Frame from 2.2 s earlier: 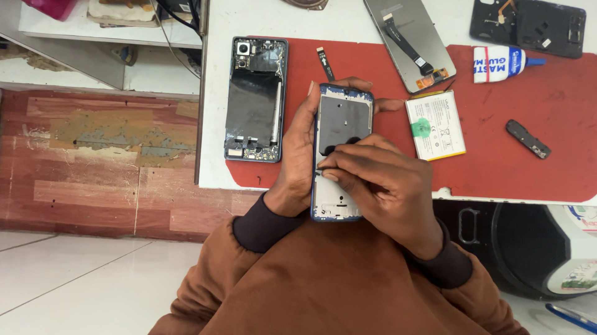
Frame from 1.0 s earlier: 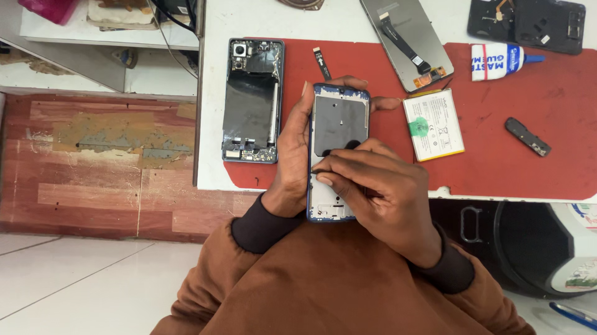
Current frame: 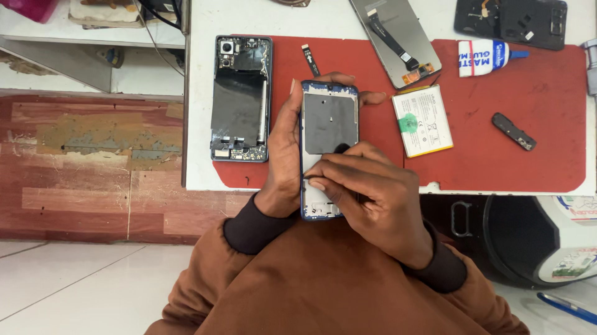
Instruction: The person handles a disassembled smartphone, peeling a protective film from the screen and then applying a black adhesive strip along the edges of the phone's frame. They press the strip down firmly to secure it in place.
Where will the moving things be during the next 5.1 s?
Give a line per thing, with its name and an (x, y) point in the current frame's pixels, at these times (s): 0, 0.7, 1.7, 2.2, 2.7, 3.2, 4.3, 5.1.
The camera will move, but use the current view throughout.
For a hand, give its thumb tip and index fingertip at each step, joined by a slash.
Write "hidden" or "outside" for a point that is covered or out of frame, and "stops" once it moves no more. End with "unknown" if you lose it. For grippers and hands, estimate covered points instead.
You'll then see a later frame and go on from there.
left hand: (293, 76)/(351, 87) (293, 81)/(349, 92) (290, 80)/(344, 81) (289, 78)/(344, 84) (288, 84)/(340, 81) (293, 85)/(346, 87) (295, 83)/(349, 72) (282, 83)/(343, 72)
right hand: (314, 182)/(317, 166) (313, 178)/(318, 161) (315, 182)/(313, 165) (313, 179)/(310, 162) (314, 174)/(317, 157) (320, 178)/(319, 160) (328, 182)/(323, 164) (326, 190)/(318, 176)

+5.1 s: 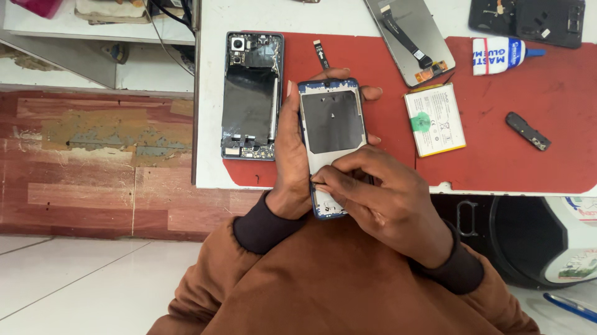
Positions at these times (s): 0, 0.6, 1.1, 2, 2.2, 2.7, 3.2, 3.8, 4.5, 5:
right hand: (329, 189)/(321, 175) (324, 181)/(325, 165) (323, 184)/(323, 167) (328, 190)/(322, 178) (327, 192)/(321, 177) (326, 189)/(321, 174) (323, 201)/(313, 186) (329, 203)/(321, 191) (324, 204)/(319, 188) (330, 197)/(327, 182)

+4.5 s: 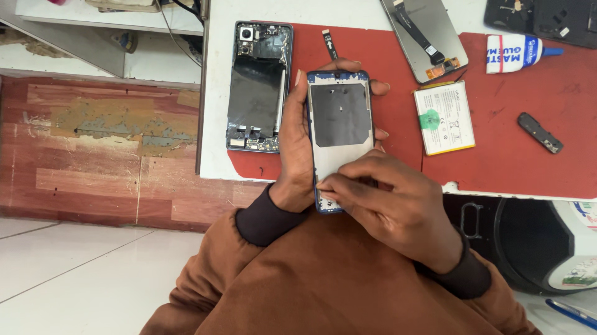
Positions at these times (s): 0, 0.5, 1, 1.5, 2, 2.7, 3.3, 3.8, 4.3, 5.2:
small thin black strip: (323, 191) (327, 188) (326, 190) (325, 193) (327, 193) (329, 193) (332, 198) (335, 191) (332, 193) (331, 200)
right hand: (330, 201)/(326, 184) (336, 194)/(334, 179) (335, 204)/(330, 190) (336, 194)/(333, 180) (335, 204)/(330, 192) (339, 194)/(334, 180) (340, 204)/(336, 188) (342, 193)/(339, 179) (339, 197)/(335, 181) (339, 206)/(333, 191)

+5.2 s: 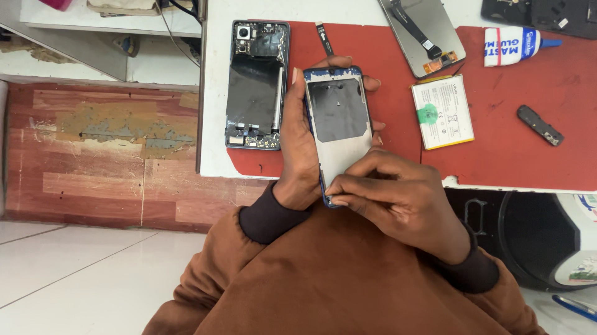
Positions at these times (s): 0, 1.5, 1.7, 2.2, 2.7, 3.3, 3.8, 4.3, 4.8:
right hand: (339, 202)/(333, 186) (339, 204)/(330, 194) (344, 198)/(329, 194) (347, 193)/(335, 190) (338, 202)/(329, 197) (350, 198)/(333, 198) (350, 192)/(334, 193) (335, 201)/(331, 194) (348, 204)/(332, 202)

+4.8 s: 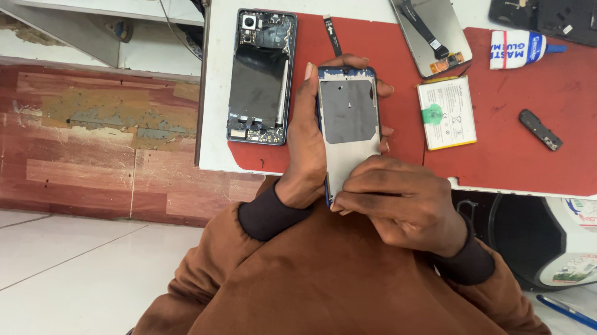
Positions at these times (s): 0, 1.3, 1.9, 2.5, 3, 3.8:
left hand: (305, 65)/(362, 64) (315, 64)/(375, 67) (311, 62)/(371, 66) (312, 64)/(372, 68) (314, 62)/(372, 69) (318, 67)/(376, 75)
right hand: (353, 199)/(338, 197) (356, 205)/(336, 195) (350, 199)/(341, 193) (342, 207)/(335, 196) (348, 199)/(336, 194) (344, 204)/(334, 198)

